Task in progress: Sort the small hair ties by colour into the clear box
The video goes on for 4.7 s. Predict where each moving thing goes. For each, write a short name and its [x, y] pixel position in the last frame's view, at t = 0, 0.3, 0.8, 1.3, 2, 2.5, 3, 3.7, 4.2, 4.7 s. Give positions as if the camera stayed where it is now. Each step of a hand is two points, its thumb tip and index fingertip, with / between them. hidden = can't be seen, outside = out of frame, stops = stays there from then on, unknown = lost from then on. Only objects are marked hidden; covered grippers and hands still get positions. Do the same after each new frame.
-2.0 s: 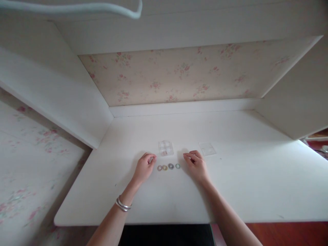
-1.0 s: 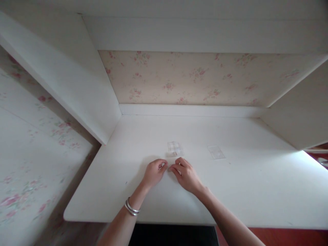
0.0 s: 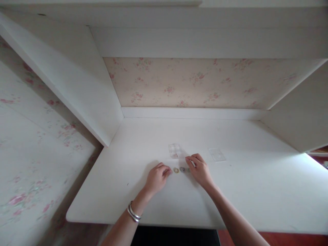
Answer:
small pink hair tie: [172, 171] [173, 164] [176, 154] hidden hidden hidden hidden hidden hidden hidden
small pink hair tie: hidden hidden hidden [171, 174] [176, 154] hidden hidden hidden hidden hidden
small pink hair tie: hidden hidden hidden hidden hidden hidden [178, 170] [184, 153] hidden hidden
left hand: [170, 171]/[172, 172] [173, 163]/[173, 165] [176, 153]/[177, 154] [170, 161]/[171, 162] [170, 164]/[172, 166] [177, 173]/[179, 172] [178, 169]/[179, 169] [184, 154]/[185, 155] [170, 161]/[172, 162] [171, 164]/[173, 165]
right hand: [188, 160]/[185, 160] [183, 177]/[178, 176] [175, 177]/[174, 178] [176, 178]/[173, 180] [178, 155]/[176, 155] [195, 160]/[192, 161] [199, 164]/[195, 164] [201, 164]/[196, 164] [185, 174]/[181, 172] [180, 171]/[177, 171]

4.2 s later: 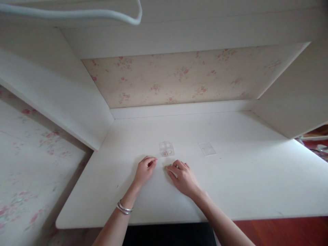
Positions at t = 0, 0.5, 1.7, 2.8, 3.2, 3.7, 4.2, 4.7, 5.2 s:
small yellow hair tie: [165, 167] [163, 167] [170, 153] [170, 153] hidden hidden hidden hidden hidden
small yellow hair tie: hidden hidden [164, 168] [169, 152] hidden hidden hidden hidden hidden
small yellow hair tie: hidden hidden hidden hidden [165, 168] [163, 167] [169, 151] hidden hidden
small yellow hair tie: hidden hidden hidden hidden hidden hidden hidden [162, 170] [172, 152]
left hand: [157, 160]/[159, 160] [157, 162]/[160, 163] [164, 172]/[166, 171] [167, 154]/[170, 153] [158, 162]/[159, 164] [159, 166]/[162, 166] [161, 172]/[163, 173] [162, 172]/[163, 174] [171, 153]/[171, 154]
right hand: [171, 171]/[168, 169] [166, 168]/[164, 169] [183, 157]/[181, 158] [185, 157]/[182, 158] [170, 172]/[167, 170] [166, 167]/[164, 168] [171, 151]/[169, 151] [182, 158]/[180, 159] [184, 158]/[181, 160]

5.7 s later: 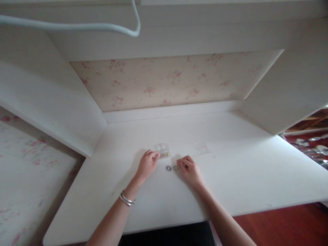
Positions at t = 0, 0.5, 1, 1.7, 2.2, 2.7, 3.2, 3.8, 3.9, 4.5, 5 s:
small blue-grey hair tie: hidden [168, 168] [168, 160] [164, 147] [164, 147] [164, 147] hidden hidden hidden hidden hidden
small blue-grey hair tie: hidden hidden hidden hidden [167, 169] [171, 165] [168, 146] hidden hidden hidden hidden
left hand: [159, 155]/[161, 156] [152, 164]/[154, 164] [152, 165]/[154, 167] [153, 168]/[155, 169] [166, 171]/[168, 170] [170, 165]/[172, 165] [167, 146]/[168, 146] [164, 166]/[168, 165] [165, 168]/[168, 166] [164, 169]/[166, 172] [161, 167]/[163, 169]
right hand: [179, 162]/[176, 163] [170, 171]/[167, 170] [167, 162]/[165, 161] [172, 151]/[170, 151] [178, 163]/[176, 162] [179, 165]/[176, 165] [173, 174]/[170, 170] [173, 172]/[170, 172] [172, 173]/[170, 173] [171, 169]/[169, 168] [169, 165]/[169, 167]

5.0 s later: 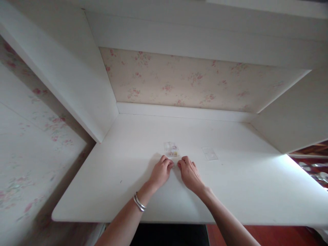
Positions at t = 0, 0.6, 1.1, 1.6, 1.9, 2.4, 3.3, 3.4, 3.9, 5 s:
small blue-grey hair tie: [178, 163] [177, 145] hidden hidden hidden hidden hidden hidden hidden hidden
small blue-grey hair tie: hidden [174, 166] [174, 164] [177, 150] [179, 144] hidden hidden hidden hidden hidden
small blue-grey hair tie: hidden hidden hidden hidden [181, 164] [186, 161] [176, 147] hidden hidden hidden
small green hair tie: hidden hidden hidden hidden hidden [181, 164] [178, 166] [178, 166] [176, 147] hidden
small green hair tie: hidden hidden hidden hidden hidden hidden hidden hidden [186, 168] [181, 160]
left hand: [172, 164]/[174, 166] [173, 164]/[174, 167] [172, 161]/[173, 163] [178, 150]/[177, 151] [179, 143]/[179, 145] [179, 156]/[180, 158] [177, 168]/[177, 170] [176, 167]/[177, 168] [177, 148]/[176, 149] [166, 160]/[167, 160]
right hand: [180, 164]/[179, 165] [178, 144]/[176, 145] [184, 165]/[181, 164] [178, 168]/[177, 169] [184, 168]/[180, 168] [188, 162]/[185, 161] [185, 149]/[181, 149] [187, 155]/[183, 155] [190, 172]/[186, 169] [184, 161]/[180, 160]

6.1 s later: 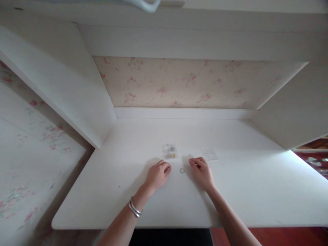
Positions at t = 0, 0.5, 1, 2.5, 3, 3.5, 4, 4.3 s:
clear plastic lid: [209, 154] [209, 154] [209, 154] [209, 154] [209, 154] [209, 154] [209, 154] [197, 159]
left hand: [170, 168]/[171, 170] [184, 171]/[184, 174] [186, 172]/[185, 173] [164, 155]/[163, 156] [161, 156]/[162, 158] [160, 157]/[161, 159] unknown
right hand: [191, 161]/[189, 161] [194, 162]/[191, 162] [194, 162]/[191, 163] [185, 172]/[181, 173] [170, 148]/[168, 148] [190, 149]/[191, 146] [205, 156]/[209, 150] [202, 155]/[194, 154]

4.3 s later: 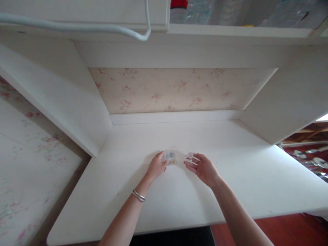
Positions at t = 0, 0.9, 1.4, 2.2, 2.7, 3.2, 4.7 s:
clear plastic compartment box: [170, 158] [171, 166] [171, 165] [171, 165] [171, 166] [170, 166] [219, 143]
clear plastic lid: [192, 159] [171, 164] [171, 164] [172, 165] [172, 167] [171, 167] [219, 142]
left hand: [168, 161]/[165, 152] [173, 175]/[167, 159] [171, 171]/[170, 161] [167, 168]/[168, 162] [169, 169]/[168, 164] [169, 168]/[168, 159] [170, 172]/[170, 163]
right hand: [196, 155]/[189, 155] [179, 164]/[177, 161] [178, 165]/[176, 158] [175, 167]/[177, 160] [175, 170]/[176, 163] [174, 170]/[176, 160] [217, 143]/[222, 141]

